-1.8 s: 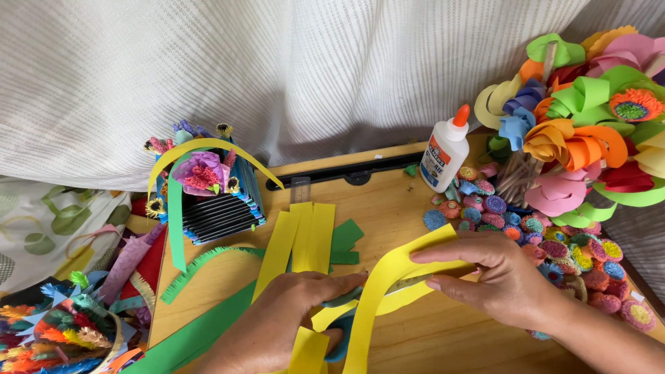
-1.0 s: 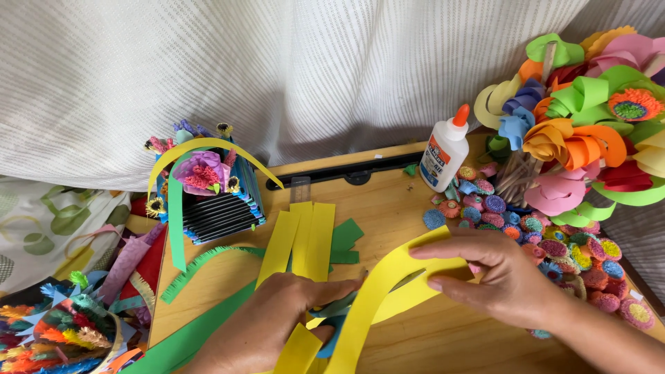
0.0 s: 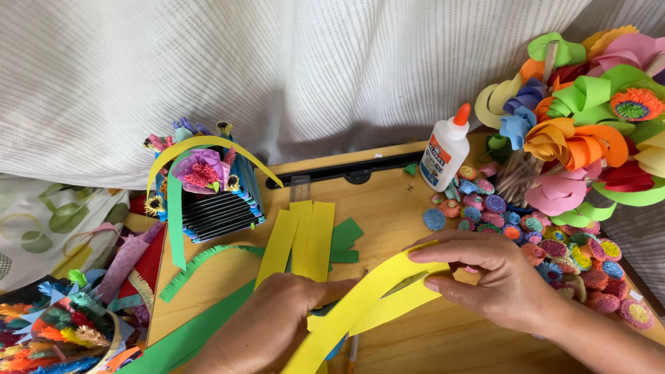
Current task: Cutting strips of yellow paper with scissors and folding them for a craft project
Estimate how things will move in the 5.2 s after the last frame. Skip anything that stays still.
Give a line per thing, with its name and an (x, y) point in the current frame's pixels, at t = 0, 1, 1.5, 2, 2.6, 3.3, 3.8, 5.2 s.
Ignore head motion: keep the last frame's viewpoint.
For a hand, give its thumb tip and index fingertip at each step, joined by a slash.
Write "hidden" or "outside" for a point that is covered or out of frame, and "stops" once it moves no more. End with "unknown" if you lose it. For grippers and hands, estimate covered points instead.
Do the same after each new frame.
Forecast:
blue-handled scissors: (335, 312) (359, 317) (362, 316) (361, 313) (297, 241) (290, 239) stops
yellow paper strip: (393, 305) (390, 309) (390, 311) (385, 313) (326, 277) (356, 286) (384, 286) (407, 304)
yellow paper strip: (355, 303) (350, 311) (348, 313) (346, 311) (312, 260) (307, 264) stops
orange pencil: (352, 351) (352, 351) (352, 351) (352, 351) (352, 351) (352, 351) (352, 351) (286, 226)
left hand: (329, 312)/(370, 289) (338, 323)/(385, 301) (347, 330)/(375, 308) (341, 328)/(376, 298) (278, 274)/(266, 248) (275, 267)/(261, 260) (361, 321)/(316, 324) (264, 241)/(266, 240)
right hand: (426, 282)/(411, 258) (415, 288)/(400, 265) (413, 290)/(397, 269) (410, 287)/(394, 264) (385, 224)/(368, 201) (441, 248)/(418, 228) (459, 269)/(437, 243) (503, 313)/(482, 296)

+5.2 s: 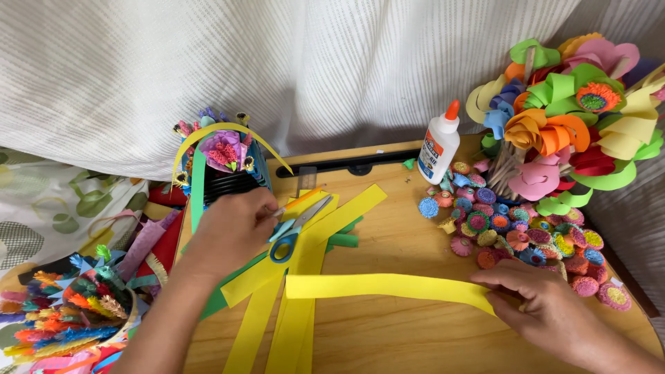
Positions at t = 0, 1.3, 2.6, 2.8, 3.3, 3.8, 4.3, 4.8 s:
yellow paper strip: (400, 286) (392, 283) (384, 274) (384, 275) (387, 278) stops
orange pencil: (291, 206) (266, 222) stops
left hand: (271, 220)/(272, 219) (368, 273)/(365, 268) (331, 250)/(338, 255) (329, 254)/(338, 258) (333, 261)/(329, 269) (334, 257)/(333, 262) (336, 257)/(329, 266) (334, 260)/(328, 271)
right hand: (489, 294)/(469, 278) (403, 285)/(392, 273) (414, 286)/(394, 271) (414, 290)/(394, 274) (419, 295)/(395, 277) (415, 294)/(396, 278) (424, 300)/(397, 279) (429, 307)/(397, 283)

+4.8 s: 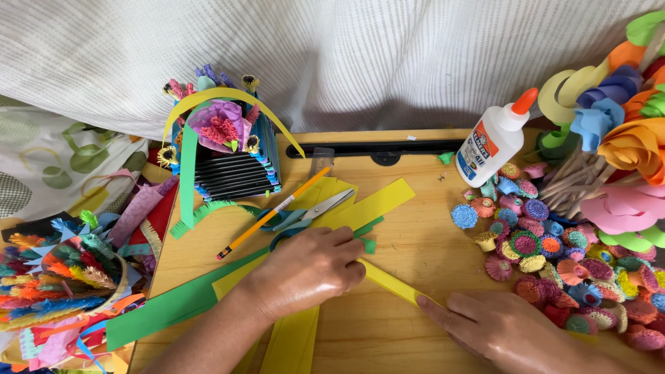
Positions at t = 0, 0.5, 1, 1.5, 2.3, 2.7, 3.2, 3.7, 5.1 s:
left hand: (349, 262)/(341, 275) (353, 263)/(340, 279) (352, 264)/(340, 280) (352, 263)/(340, 281) (341, 256)/(342, 263) (345, 254)/(342, 263) (347, 256)/(340, 265) (351, 253)/(339, 263) (366, 292)/(395, 262)
right hand: (452, 330)/(418, 298) (451, 331)/(418, 298) (450, 329)/(418, 300) (450, 325)/(418, 301) (444, 317)/(419, 300) (444, 316)/(418, 297) (446, 317)/(419, 298) (444, 316)/(418, 298) (452, 316)/(425, 293)

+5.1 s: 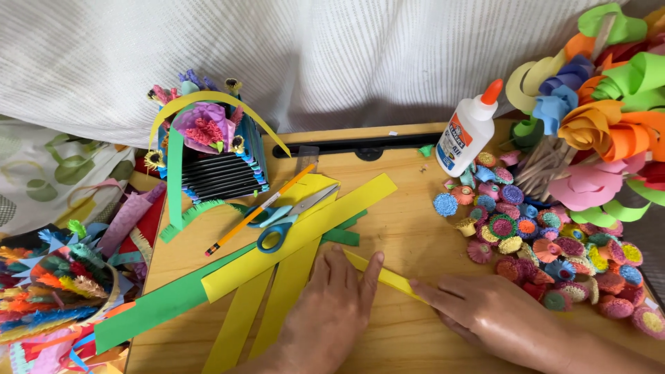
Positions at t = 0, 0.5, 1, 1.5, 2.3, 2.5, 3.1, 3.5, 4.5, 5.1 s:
yellow paper strip: (407, 287) (408, 287) (407, 287) (407, 287) (404, 283) (382, 260) (382, 260) (381, 258) (376, 253) (375, 253)
left hand: (354, 287)/(381, 256) (355, 289)/(376, 257) (356, 291)/(376, 259) (356, 294)/(372, 258) (335, 245)/(333, 249) (303, 214)/(303, 214) (360, 293)/(353, 226) stops
right hand: (438, 305)/(412, 284) (440, 308)/(415, 286) (442, 311)/(414, 288) (444, 310)/(415, 286) (434, 303)/(414, 283) (418, 288)/(391, 261) (398, 275)/(379, 243) (402, 275)/(385, 252) (402, 271)/(387, 254) (412, 279)/(389, 254)

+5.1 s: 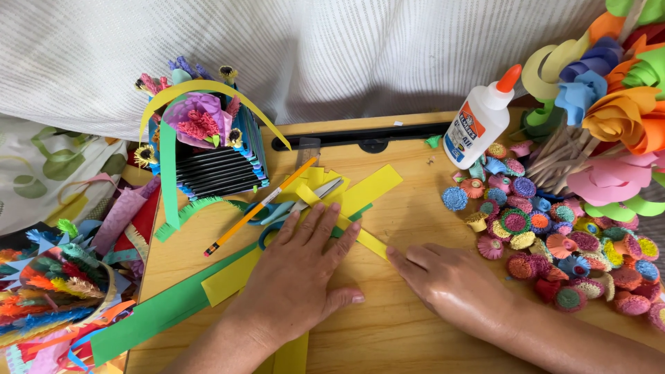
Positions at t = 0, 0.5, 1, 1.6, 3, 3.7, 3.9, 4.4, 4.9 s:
yellow paper strip: (380, 249) (380, 250) (376, 243) (398, 261) (400, 265) (400, 265) (393, 261) (412, 274) (416, 275)
left hand: (364, 296)/(357, 223) (365, 298)/(358, 225) (396, 332)/(385, 241) (395, 333)/(396, 248) (393, 333)/(394, 249) (393, 336)/(392, 248) (400, 335)/(392, 242) (411, 351)/(405, 258) (409, 350)/(410, 260)
right hand: (418, 274)/(394, 250) (418, 275)/(394, 251) (410, 282)/(390, 248) (445, 290)/(412, 262) (445, 292)/(420, 267) (436, 297)/(414, 269) (425, 291)/(405, 263) (448, 304)/(427, 274) (461, 310)/(434, 279)

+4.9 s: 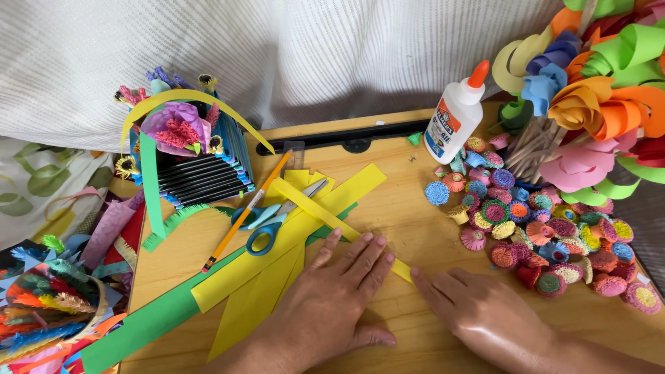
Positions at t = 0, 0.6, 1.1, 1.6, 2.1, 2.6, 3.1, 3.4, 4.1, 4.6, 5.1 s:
yellow paper strip: (399, 268) (400, 269) (397, 261) (416, 280) (416, 281) (417, 281) (417, 282) (417, 283) (389, 266) (390, 258) (498, 320)
left hand: (394, 342)/(391, 254) (395, 342)/(390, 255) (416, 360)/(406, 266) (415, 357)/(411, 266) (412, 356)/(409, 265) (411, 356)/(409, 266) (410, 356)/(408, 267) (411, 357)/(408, 266) (339, 228)/(356, 204) (286, 186)/(307, 194) (384, 269)/(364, 265)
right hand: (446, 300)/(418, 271) (442, 301)/(416, 271) (433, 300)/(417, 279) (451, 311)/(431, 284) (453, 317)/(428, 283) (454, 320)/(427, 289) (474, 335)/(428, 287) (476, 337)/(433, 289) (500, 347)/(454, 307) (488, 331)/(459, 301) (366, 336)/(340, 269)

